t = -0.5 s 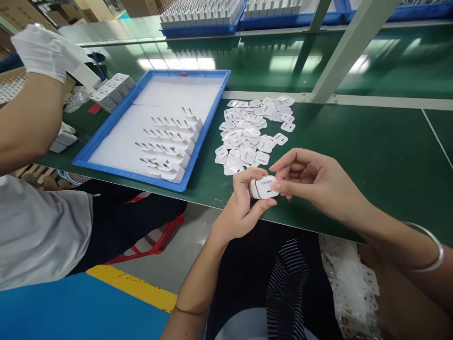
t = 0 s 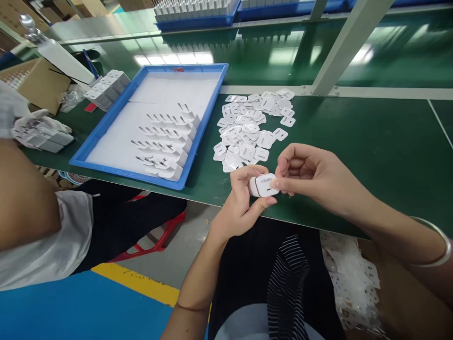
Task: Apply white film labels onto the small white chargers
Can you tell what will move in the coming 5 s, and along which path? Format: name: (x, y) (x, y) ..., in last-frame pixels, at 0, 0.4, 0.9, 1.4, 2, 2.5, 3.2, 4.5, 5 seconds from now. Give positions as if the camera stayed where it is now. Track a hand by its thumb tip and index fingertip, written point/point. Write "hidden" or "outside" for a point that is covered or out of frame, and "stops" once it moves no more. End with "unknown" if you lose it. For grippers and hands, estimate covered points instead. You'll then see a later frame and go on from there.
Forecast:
white charger: (260, 186) (262, 186) (254, 190) (208, 208) (125, 166) (129, 162) (129, 162) hidden hidden
white film label: (266, 185) (267, 185) (255, 190) (205, 209) hidden hidden hidden hidden hidden
left hand: (276, 200)/(260, 181) (276, 201)/(261, 181) (269, 204)/(247, 183) (213, 223)/(199, 196) (144, 173)/(130, 157) (142, 179)/(120, 143) (89, 136)/(108, 131) (255, 189)/(260, 180) (259, 188)/(262, 182)
right hand: (269, 186)/(283, 176) (267, 188)/(284, 176) (274, 153)/(269, 175) (270, 153)/(262, 178) (268, 159)/(260, 174) (266, 162)/(256, 169) (266, 162)/(256, 170) (286, 158)/(280, 169) (441, 193)/(430, 189)

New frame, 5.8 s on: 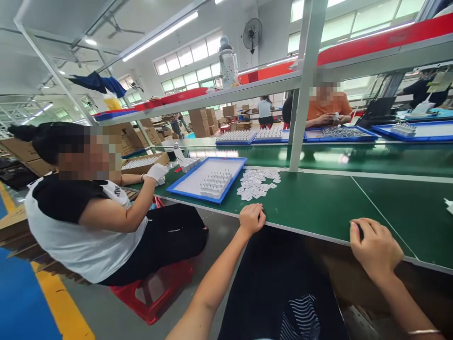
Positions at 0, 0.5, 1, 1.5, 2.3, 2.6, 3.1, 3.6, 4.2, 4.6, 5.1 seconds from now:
white charger: (449, 205) (449, 205) (449, 205) (452, 193) (261, 189) (264, 190) (273, 195) (276, 198) stops
white film label: hidden hidden hidden hidden (270, 183) (275, 184) (283, 182) (280, 191) (281, 193) stops
left hand: (265, 212)/(263, 209) (262, 211)/(262, 210) (258, 207)/(262, 207) (258, 204)/(261, 202) (269, 189)/(266, 187) (273, 191)/(270, 190) (275, 194)/(277, 191) (280, 200)/(279, 193) stops
right hand: (353, 224)/(350, 223) (353, 223)/(349, 222) (350, 220)/(347, 220) (444, 192)/outside (272, 183)/(271, 180) (274, 188)/(277, 182) (284, 181)/(277, 181) (283, 191)/(280, 191) (282, 192)/(280, 192) (284, 194)/(281, 194) (284, 195)/(282, 196)

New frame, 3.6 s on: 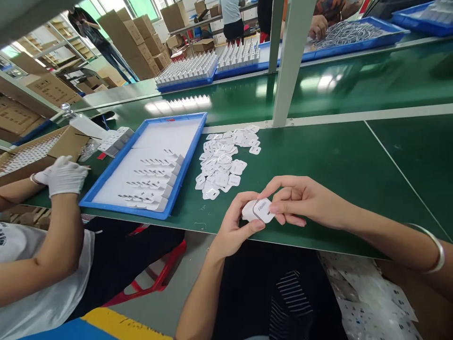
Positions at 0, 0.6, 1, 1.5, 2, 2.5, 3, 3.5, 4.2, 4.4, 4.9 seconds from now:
white charger: (256, 211) (255, 212) (256, 211) (256, 212) (256, 216) (258, 218) (252, 223) (244, 221) (244, 220) (245, 220) (239, 220)
white film label: (264, 210) (264, 212) (265, 211) (265, 211) (264, 215) (265, 219) (257, 224) (247, 224) (247, 221) (247, 221) (240, 222)
left hand: (264, 222)/(261, 200) (264, 223)/(262, 202) (264, 224)/(263, 202) (264, 223)/(264, 202) (273, 227)/(265, 213) (275, 232)/(269, 214) (261, 226)/(266, 221) (255, 217)/(253, 218) (268, 239)/(254, 215) (268, 238)/(254, 214) (257, 229)/(252, 224)
right hand: (269, 210)/(262, 206) (267, 212)/(263, 207) (270, 211)/(265, 209) (270, 209)/(267, 211) (270, 212)/(268, 216) (269, 220)/(263, 207) (264, 209)/(260, 200) (260, 200)/(261, 206) (259, 208)/(259, 212) stops

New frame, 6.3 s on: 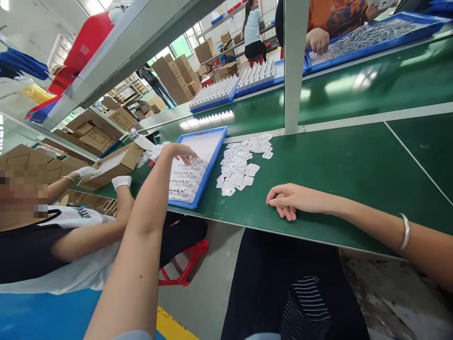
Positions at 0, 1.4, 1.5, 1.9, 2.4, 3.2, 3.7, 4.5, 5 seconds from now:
white charger: hidden hidden outside (288, 204) (222, 190) (246, 136) (263, 158) (265, 160) (266, 161)
white film label: hidden hidden hidden hidden hidden (263, 170) (280, 152) (270, 158) (269, 159)
right hand: (266, 201)/(270, 206) outside outside (286, 207)/(292, 187) (247, 171)/(250, 166) (257, 174)/(262, 173) (276, 151)/(282, 150) (271, 154)/(277, 160) (268, 155)/(276, 161)

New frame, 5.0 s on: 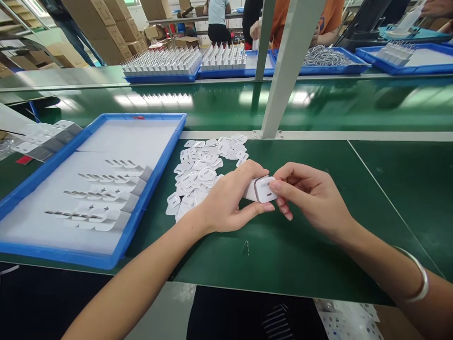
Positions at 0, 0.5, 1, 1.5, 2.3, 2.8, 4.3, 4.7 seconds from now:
white charger: (258, 190) (257, 190) (257, 190) (256, 191) (252, 190) (249, 192) hidden hidden
white film label: (266, 189) (266, 189) (265, 189) (263, 190) (253, 190) (250, 192) hidden hidden
left hand: (276, 212)/(271, 181) (274, 210)/(270, 185) (277, 211)/(274, 188) (272, 207)/(270, 187) (269, 205)/(269, 193) (270, 196)/(264, 196) (121, 232)/(92, 219) (189, 234)/(163, 203)
right hand: (269, 185)/(277, 193) (267, 183)/(277, 193) (270, 184)/(280, 195) (266, 186)/(280, 199) (273, 166)/(269, 196) (270, 168)/(267, 197) (275, 220)/(273, 218) unknown

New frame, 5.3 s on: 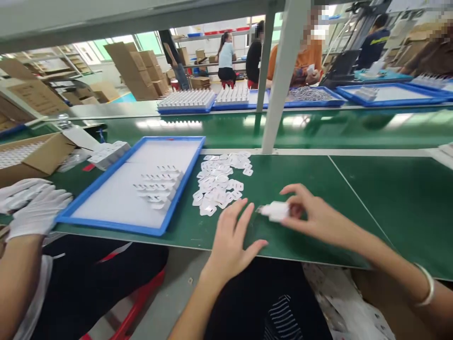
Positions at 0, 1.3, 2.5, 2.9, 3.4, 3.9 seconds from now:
white charger: (277, 212) (228, 216) (242, 216) stops
white film label: hidden (242, 207) (246, 221) (247, 223) stops
left hand: (257, 236)/(254, 208) (248, 220)/(241, 212) (249, 237)/(243, 216) (250, 239)/(244, 218) (250, 239)/(244, 218) (252, 242)/(245, 219)
right hand: (287, 221)/(285, 199) (246, 207)/(231, 206) (244, 220)/(255, 222) (244, 224)/(256, 223) (244, 220)/(257, 223) (245, 224)/(256, 224)

